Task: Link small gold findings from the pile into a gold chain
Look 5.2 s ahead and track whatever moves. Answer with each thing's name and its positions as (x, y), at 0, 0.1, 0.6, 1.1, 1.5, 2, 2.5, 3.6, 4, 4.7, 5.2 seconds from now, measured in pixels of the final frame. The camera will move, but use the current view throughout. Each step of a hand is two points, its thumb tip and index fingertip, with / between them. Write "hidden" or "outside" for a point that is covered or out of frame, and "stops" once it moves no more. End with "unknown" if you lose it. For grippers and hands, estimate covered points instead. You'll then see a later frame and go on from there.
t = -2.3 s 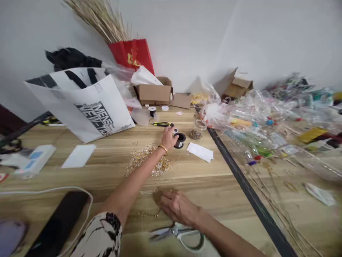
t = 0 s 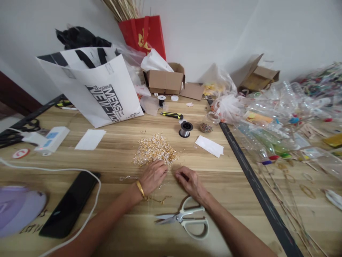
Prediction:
left hand: (167, 172)/(166, 174) (168, 172)/(166, 174) (168, 170)/(169, 174) (173, 170)/(172, 171) (174, 170)/(172, 171) (170, 171)/(170, 169) (167, 170)/(171, 171) (177, 158)/(176, 159) (170, 170)/(168, 170) stops

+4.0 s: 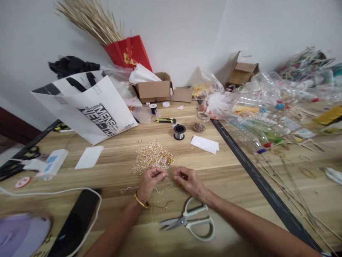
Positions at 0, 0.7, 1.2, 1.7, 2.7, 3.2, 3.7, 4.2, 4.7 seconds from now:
left hand: (167, 174)/(166, 174) (167, 175)/(167, 174) (168, 176)/(168, 176) (168, 177)/(168, 176) (168, 177)/(168, 176) (168, 176)/(168, 177) (168, 176)/(167, 175) (175, 191)/(175, 192) (175, 190)/(176, 191)

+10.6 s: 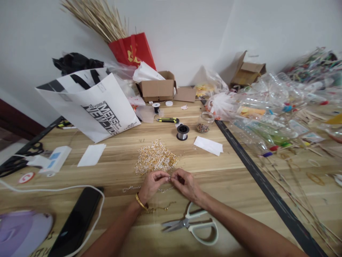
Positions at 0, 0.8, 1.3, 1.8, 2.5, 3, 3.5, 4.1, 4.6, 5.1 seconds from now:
left hand: (170, 179)/(171, 178) (170, 177)/(171, 179) (171, 177)/(172, 179) (170, 177)/(170, 177) (170, 177)/(171, 177) (171, 176)/(171, 180) (166, 170)/(167, 172) (170, 168)/(170, 170) stops
right hand: (172, 180)/(172, 181) (176, 174)/(174, 173) (171, 180)/(171, 179) (173, 178)/(173, 180) (173, 179)/(172, 181) (173, 178)/(174, 180) (174, 178)/(175, 181) (173, 181)/(173, 183) stops

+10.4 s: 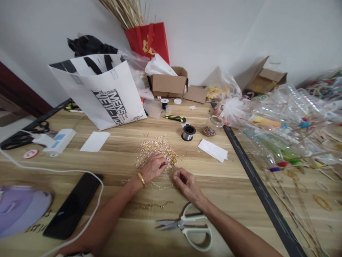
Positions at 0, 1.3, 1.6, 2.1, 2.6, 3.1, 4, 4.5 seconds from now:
left hand: (166, 165)/(166, 168) (170, 165)/(170, 166) (173, 166)/(173, 168) (173, 166)/(172, 169) (170, 164)/(171, 167) (170, 166)/(169, 167) (173, 165)/(176, 166) (175, 161)/(174, 163)

